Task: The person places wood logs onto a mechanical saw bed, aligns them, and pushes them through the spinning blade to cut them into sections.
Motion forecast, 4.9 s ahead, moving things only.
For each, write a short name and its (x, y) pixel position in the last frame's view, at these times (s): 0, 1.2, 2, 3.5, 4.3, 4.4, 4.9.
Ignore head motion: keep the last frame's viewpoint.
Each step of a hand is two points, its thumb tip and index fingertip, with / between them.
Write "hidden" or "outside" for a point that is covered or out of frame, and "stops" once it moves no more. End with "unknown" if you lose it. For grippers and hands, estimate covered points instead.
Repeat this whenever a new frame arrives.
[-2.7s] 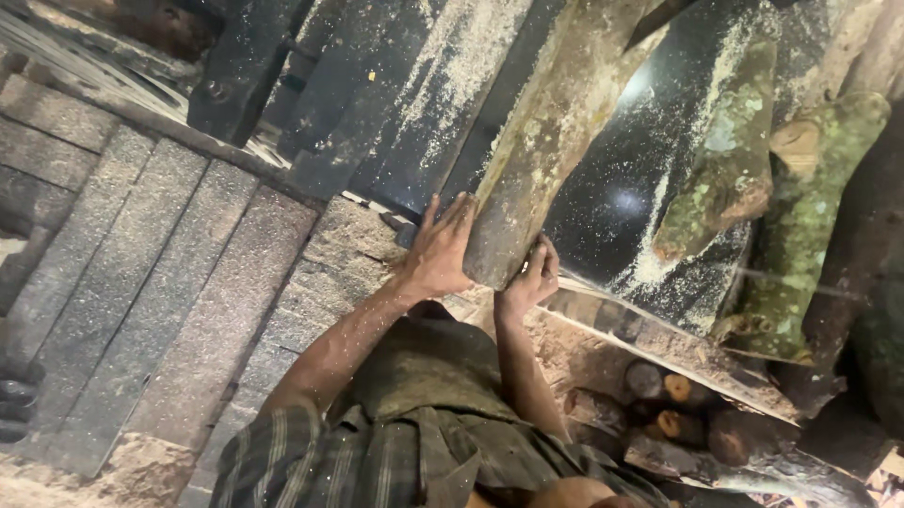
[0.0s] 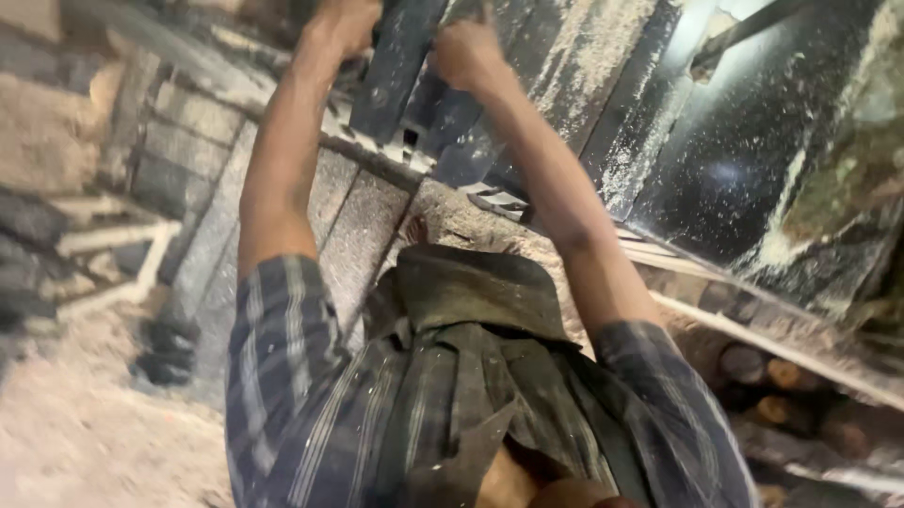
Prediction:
short knobby mossy log: (855, 162) (855, 162) (715, 96) (571, 15) (574, 11) (575, 2) (567, 26)
narrow dark plank: (629, 99) (629, 99) (629, 99) (629, 99) (629, 99) (629, 99) (464, 60)
wide dark saw fence board: (530, 78) (492, 72) (367, 36) stops
right hand: (437, 61)/(443, 52) (419, 103)/(429, 63) (734, 73)/(806, 27) (595, 38)/(609, 18) (541, 91)/(572, 62) (544, 72)/(576, 44) (516, 149)/(543, 119)

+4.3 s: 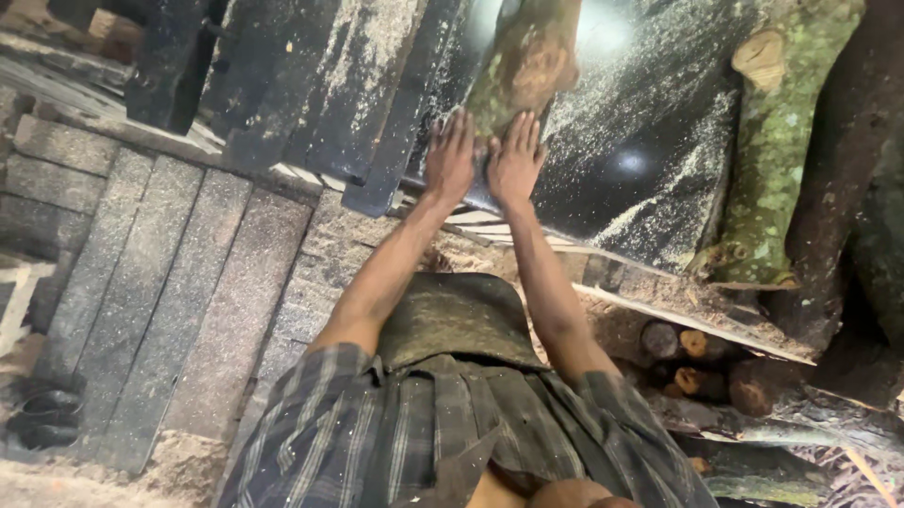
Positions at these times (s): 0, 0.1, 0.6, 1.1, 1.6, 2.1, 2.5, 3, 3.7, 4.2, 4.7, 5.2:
short knobby mossy log: (525, 68) (526, 59) (519, 80) (546, 72) (576, 63) (608, 53) (574, 148) (468, 143) (496, 77) (520, 48) (441, 57) (441, 57)
long green lichen-spotted log: (777, 148) (777, 148) (777, 148) (777, 148) (777, 148) (777, 148) (777, 148) (777, 148) (777, 148) (777, 148) (777, 148) (806, 252)
narrow dark plank: (404, 106) (404, 106) (418, 122) (419, 255) (415, 136) (426, 104) stops
left hand: (476, 147)/(468, 113) (474, 129)/(471, 92) (416, 191)/(381, 151) (363, 365)/(376, 331) (366, 238)/(356, 213) (437, 261)/(428, 229) (480, 279)/(469, 242) (428, 267)/(417, 239) (464, 219)/(462, 159) (500, 148)/(492, 81) (423, 292)/(424, 244) (547, 304)/(558, 266)
right hand: (495, 138)/(524, 112) (497, 120)/(527, 94) (470, 193)/(497, 164) (409, 305)/(443, 257) (399, 201)/(426, 145) (523, 105)/(550, 68) (564, 167)/(599, 134) (450, 197)/(502, 140) (467, 165)/(493, 141) (498, 93)/(523, 63) (778, 232)/(810, 246) (787, 290)/(800, 305)

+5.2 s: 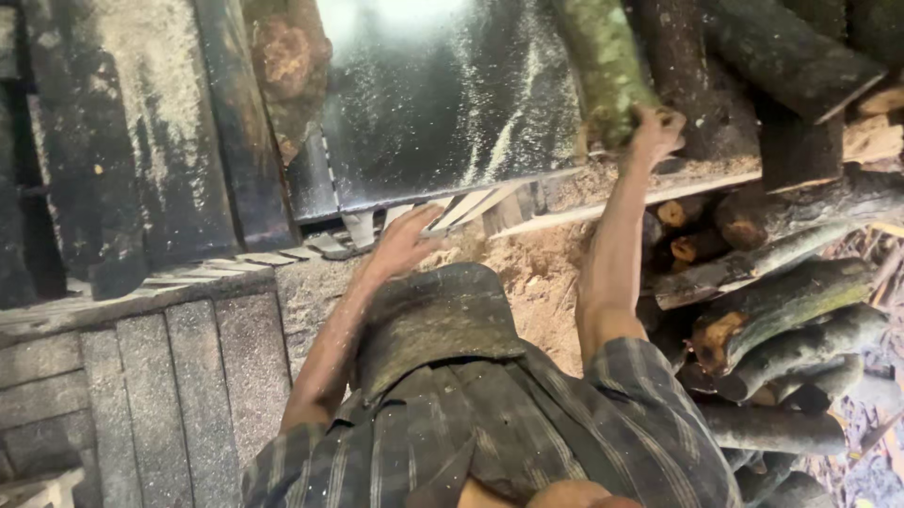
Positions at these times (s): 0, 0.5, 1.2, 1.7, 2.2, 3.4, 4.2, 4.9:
long green lichen-spotted log: (605, 63) (434, 100) (410, 212) (473, 174) (433, 214) (377, 161) (348, 73) (329, 28)
left hand: (445, 242)/(438, 205) (415, 141)/(427, 145) (391, 287)/(384, 295) (439, 300)/(434, 290) (467, 367)/(422, 290) (428, 309)/(383, 243) (407, 219)/(352, 164) (383, 148)/(346, 104)
right hand: (636, 101)/(660, 106) (423, 174)/(457, 137) (435, 333)/(446, 284) (463, 325)/(489, 268) (476, 362)/(480, 263) (443, 303)/(432, 216) (418, 211)/(406, 124) (398, 145)/(384, 63)

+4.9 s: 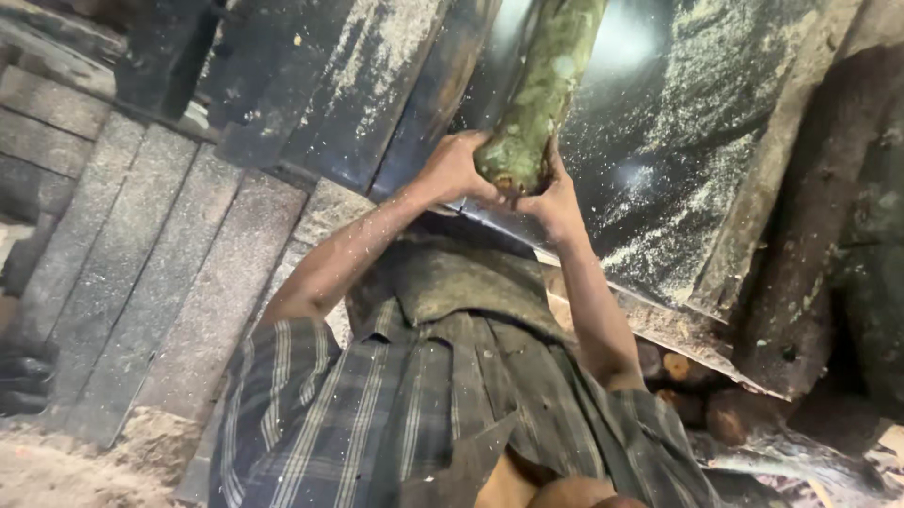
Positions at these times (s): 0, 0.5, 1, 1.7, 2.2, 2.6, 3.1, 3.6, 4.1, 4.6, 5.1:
long green lichen-spotted log: (548, 87) (551, 57) (547, 31) (554, 13) outside (584, 46) (614, 113) (642, 176) (526, 212) (511, 165) (524, 142)
left hand: (498, 199)/(495, 142) (511, 145)/(493, 100) (517, 104)/(496, 57) (407, 106)/(379, 53) (393, 99)/(372, 54) (389, 95)/(371, 51) (391, 100)/(374, 58) (423, 131)/(410, 94) (452, 320)/(450, 279) (450, 272)/(446, 238) (456, 237)/(459, 221)
right hand: (511, 206)/(548, 135) (531, 150)/(553, 85) (539, 106)/(553, 45) (559, 57)/outside (577, 10)/outside (616, 121)/(644, 116) (725, 119)/(713, 129) (592, 198)/(674, 174) (437, 359)/(513, 302) (440, 305)/(503, 248) (468, 259)/(509, 233)

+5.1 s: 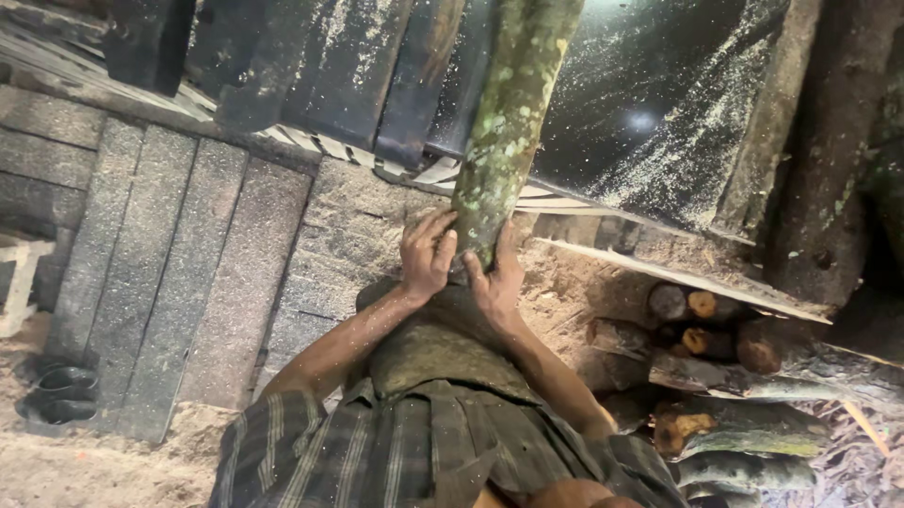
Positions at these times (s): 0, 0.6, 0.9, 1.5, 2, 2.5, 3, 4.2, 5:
long green lichen-spotted log: (511, 120) (518, 84) (529, 49) outside outside outside (573, 112) (498, 84) (501, 41)
left hand: (450, 231)/(452, 213) (466, 152)/(470, 144) (475, 107)/(479, 100) (478, 27)/outside (378, 75)/(351, 48) (377, 84)/(357, 56) (489, 234)/(463, 186) (473, 253)/(431, 188) (469, 115)/(464, 99)
right hand: (466, 252)/(506, 219) (492, 175)/(526, 151) (506, 128)/(538, 105) (528, 49)/(549, 29) outside outside (528, 155)/(585, 111) (454, 159)/(526, 114) (475, 132)/(480, 123)

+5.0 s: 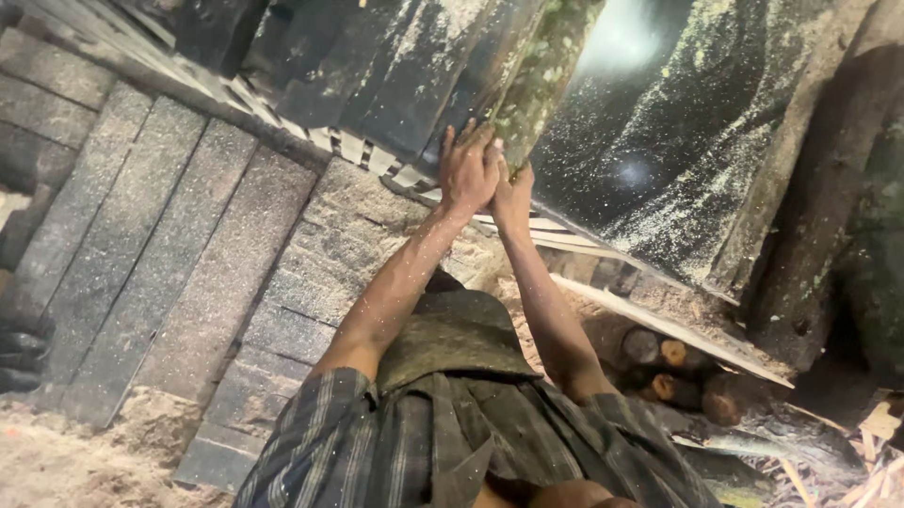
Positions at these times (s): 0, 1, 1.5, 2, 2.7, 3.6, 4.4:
long green lichen-spotted log: (544, 78) outside hidden hidden hidden hidden hidden
dark brown log: (806, 223) (806, 223) (806, 223) (806, 223) (729, 287) (737, 265) (536, 266)
wide dark saw fence board: (374, 68) (374, 68) (375, 92) (376, 46) (363, 92) stops
left hand: (500, 139)/(495, 122) (453, 17)/outside (270, 73)/(283, 61) (263, 63)/(266, 49) (615, 305)/(633, 284) (610, 390)/(633, 329) (491, 407)/(487, 362)
right hand: (503, 155)/(506, 146) (516, 208)/(539, 183) (525, 247)/(556, 231) (700, 387)/(700, 375) (668, 370)/(712, 393) (638, 352)/(603, 321) (476, 447)/(535, 375)

